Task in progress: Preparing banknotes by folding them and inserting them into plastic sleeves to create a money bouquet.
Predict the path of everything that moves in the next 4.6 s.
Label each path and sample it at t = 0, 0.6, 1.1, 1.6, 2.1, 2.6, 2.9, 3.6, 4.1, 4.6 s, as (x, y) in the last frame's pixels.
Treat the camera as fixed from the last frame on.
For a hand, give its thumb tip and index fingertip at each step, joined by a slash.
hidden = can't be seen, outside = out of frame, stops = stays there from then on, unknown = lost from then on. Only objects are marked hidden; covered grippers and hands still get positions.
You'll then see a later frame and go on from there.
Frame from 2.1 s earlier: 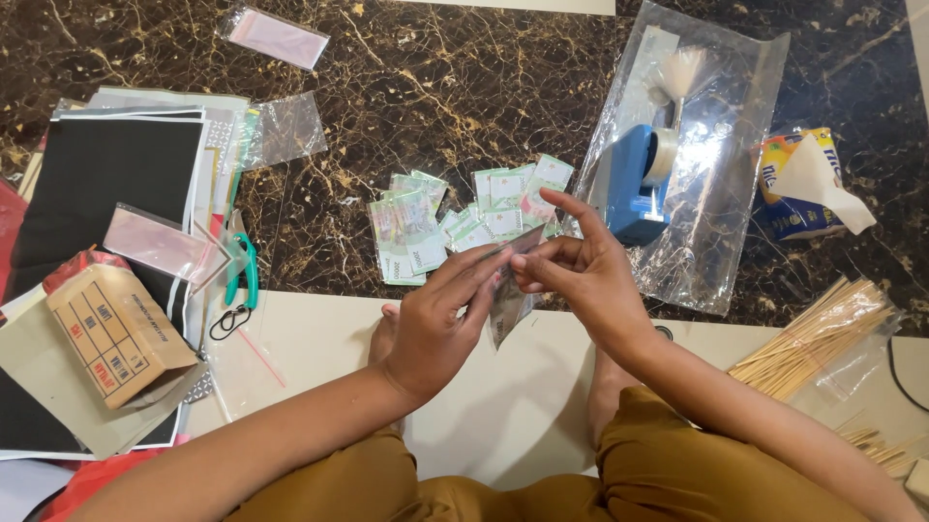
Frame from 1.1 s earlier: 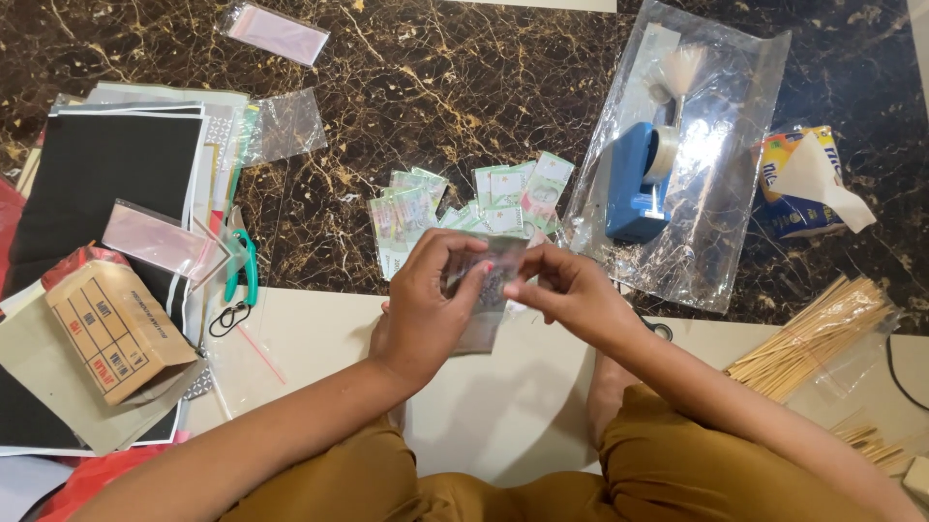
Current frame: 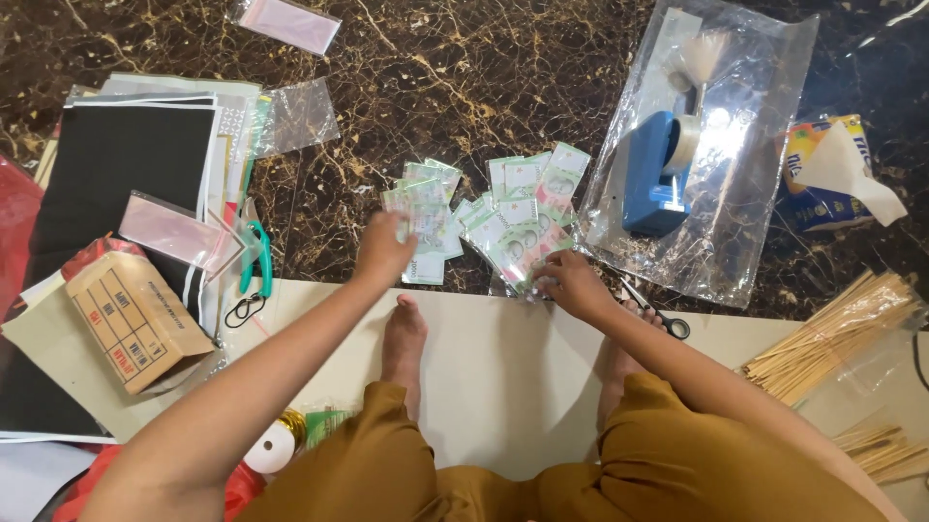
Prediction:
green banknote in clear sleeve: (524, 257) (535, 258) (535, 262) (550, 233) (567, 252) (580, 300) (567, 345) (562, 338) (569, 369) (551, 315)
left hand: (414, 236)/(407, 219) (469, 305)/(470, 284) (508, 291)/(508, 279) (529, 266)/(536, 256) (535, 306)/(530, 259) (545, 325)/(545, 280) (526, 284)/(530, 278) (524, 283)/(534, 270) (527, 314)/(535, 306) (529, 287)/(533, 276)
right hand: (542, 287)/(537, 280) (559, 280)/(547, 268) (616, 213)/(575, 229) (542, 300)/(545, 266) (552, 300)/(553, 289) (598, 250)/(594, 260) (552, 298)/(546, 270) (581, 283)/(576, 263) (614, 308)/(597, 305) (589, 294)/(586, 263)

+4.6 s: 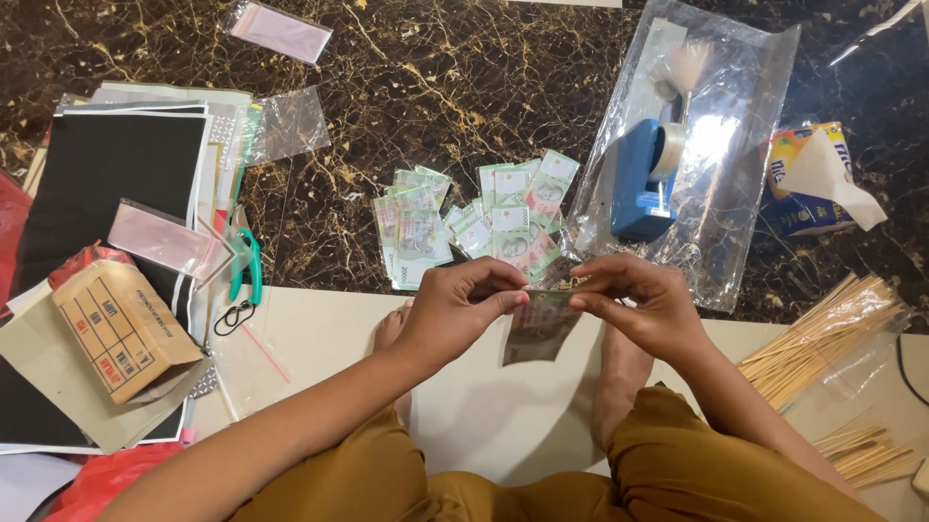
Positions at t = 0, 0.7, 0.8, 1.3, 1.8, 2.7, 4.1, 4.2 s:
green banknote in clear sleeve: (541, 325) (530, 328) (530, 325) (530, 315) (540, 312) (532, 335) (522, 325) (522, 325)
left hand: (520, 296)/(524, 285) (531, 312)/(538, 292) (541, 328)/(537, 306) (520, 304)/(530, 302) (542, 316)/(559, 271) (521, 304)/(550, 287) (496, 292)/(528, 266) (496, 292)/(527, 266)
right hand: (580, 302)/(576, 271) (550, 310)/(549, 308) (551, 314)/(550, 311) (570, 298)/(559, 289) (578, 288)/(573, 281) (568, 295)/(568, 267) (673, 187)/(677, 193) (675, 190)/(679, 195)

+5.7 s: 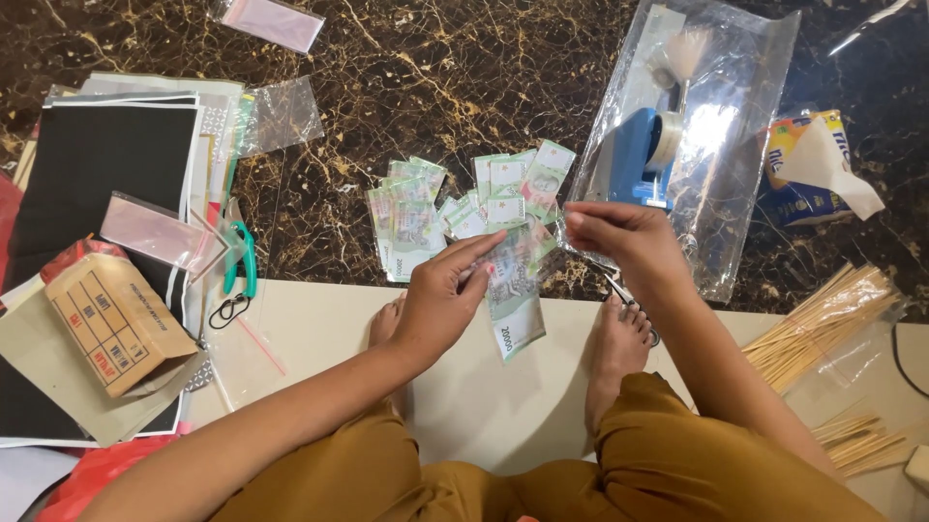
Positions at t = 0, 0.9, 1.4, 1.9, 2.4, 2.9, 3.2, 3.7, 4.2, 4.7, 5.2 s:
green banknote in clear sleeve: (512, 290) (521, 293) (523, 295) (499, 269) (468, 245) (430, 220) stops
green banknote in clear sleeve: (513, 235) (513, 235) (513, 235) (513, 235) (513, 235) (512, 242) (515, 239) (541, 263) (550, 260) (572, 310) (557, 337)
left hand: (485, 270)/(504, 231) (497, 273)/(520, 235) (502, 278)/(526, 244) (470, 258)/(492, 220) (455, 269)/(458, 221) (442, 266)/(445, 229) (448, 267)/(455, 236) (473, 250)/(534, 289) (524, 312)/(529, 294) (542, 340)/(548, 301) (519, 300)/(528, 287)
right hand: (573, 220)/(574, 204) (519, 267)/(547, 200) (524, 264)/(545, 208) (504, 316)/(506, 306) (495, 288)/(494, 291) (516, 259)/(548, 229) (531, 255)/(553, 225) (582, 243)/(564, 230) (587, 308)/(556, 290) (596, 282)/(585, 257) (583, 296)/(582, 254)

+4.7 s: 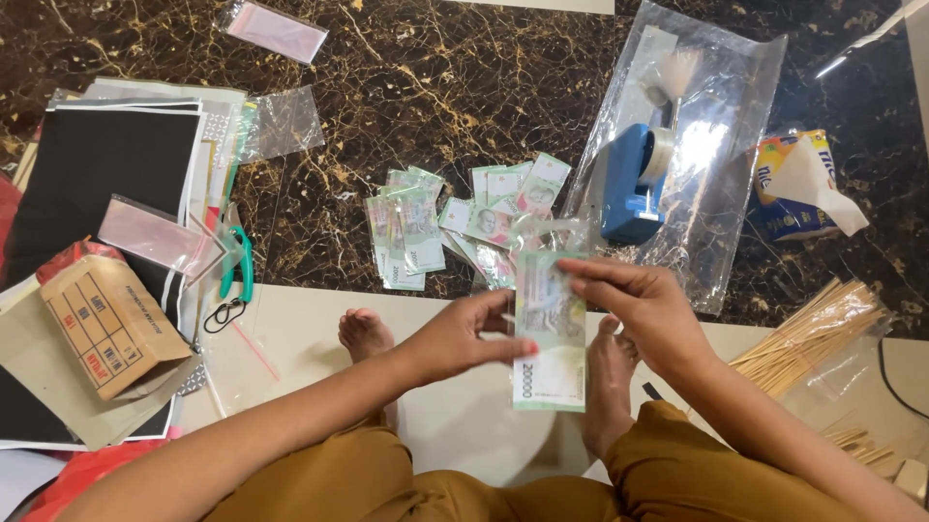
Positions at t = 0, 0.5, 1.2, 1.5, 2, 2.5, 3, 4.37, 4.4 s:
green banknote in clear sleeve: (550, 328) (537, 354) (527, 373) (524, 370) (540, 360) (536, 341) (525, 341) (523, 353) (523, 353)
left hand: (529, 351)/(535, 311) (507, 311)/(516, 298) (508, 306)/(514, 293) (504, 308)/(511, 296) (505, 322)/(512, 316) (519, 315)/(512, 292) (518, 327)/(528, 317) (517, 317)/(543, 305) (516, 316)/(542, 304)
right hand: (582, 293)/(571, 268) (569, 307)/(569, 266) (571, 312)/(566, 300) (572, 315)/(563, 304) (596, 320)/(577, 324) (575, 327)/(573, 311) (552, 333)/(547, 317) (567, 304)/(560, 296) (565, 304)/(559, 295)

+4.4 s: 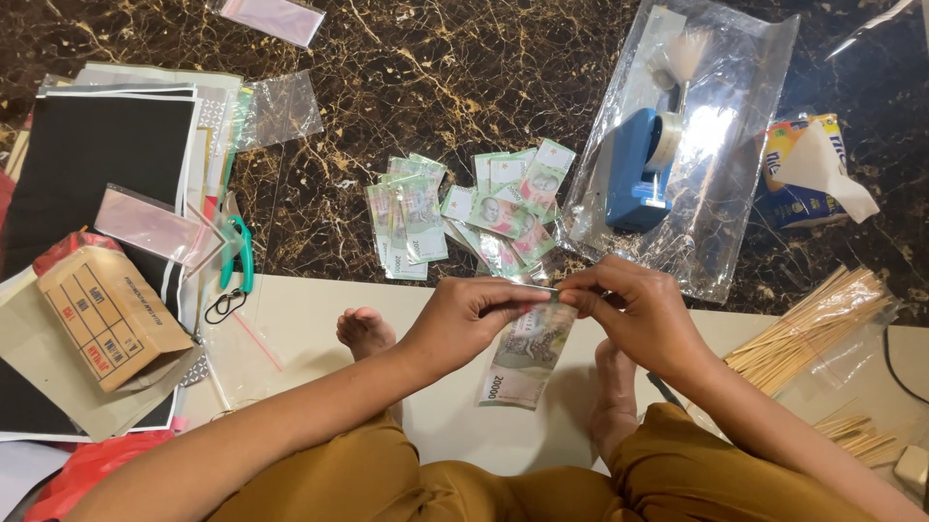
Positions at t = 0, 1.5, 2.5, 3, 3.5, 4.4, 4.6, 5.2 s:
green banknote in clear sleeve: (528, 349) (511, 336) (507, 308) (507, 297) (510, 298) (476, 289) (481, 297) (416, 212)
left hand: (519, 307)/(545, 295) (507, 304)/(530, 288) (486, 277)/(501, 251) (486, 267)/(500, 243) (492, 274)/(510, 248) (458, 277)/(468, 239) (459, 271)/(461, 230) (444, 265)/(443, 230)
right hand: (569, 294)/(563, 285) (659, 212)/(663, 218) (553, 254)/(548, 194) (514, 268)/(534, 231) (512, 264)/(542, 232) (491, 332)/(491, 331) (506, 330)/(506, 328) (507, 245)/(508, 232)

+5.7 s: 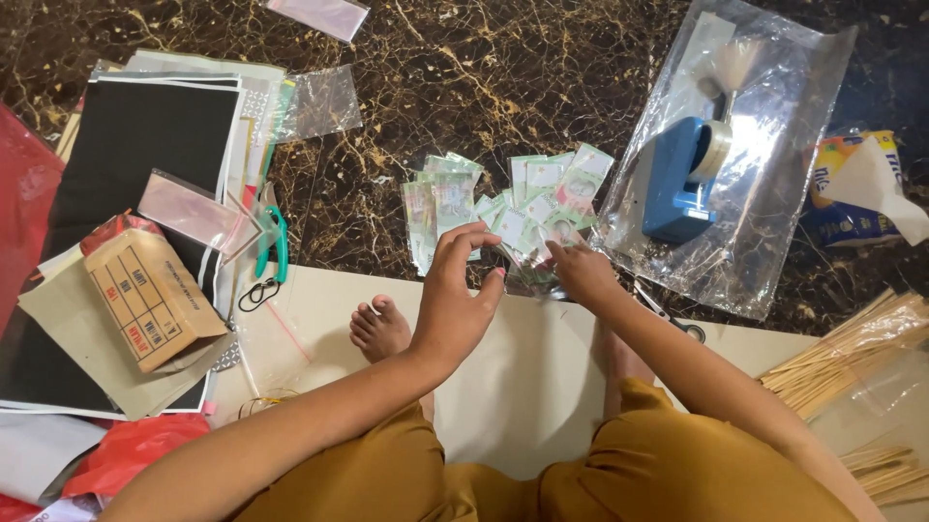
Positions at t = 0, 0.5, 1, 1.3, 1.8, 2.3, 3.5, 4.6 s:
green banknote in clear sleeve: (546, 241) (543, 251) (562, 249) (564, 292) (588, 235) (604, 279) (580, 346) (581, 321)
left hand: (497, 271)/(500, 239) (504, 273)/(510, 243) (516, 289)/(512, 238) (527, 315)/(532, 311) (564, 292)/(573, 287) (570, 329)/(576, 311) (544, 287)/(560, 275) (562, 292)/(570, 276)
right hand: (561, 262)/(550, 243) (556, 266)/(558, 260) (582, 240)/(574, 241) (627, 281)/(594, 257) (592, 331)/(593, 272) (633, 260)/(629, 246) (612, 292)/(605, 274) (612, 297)/(611, 269)

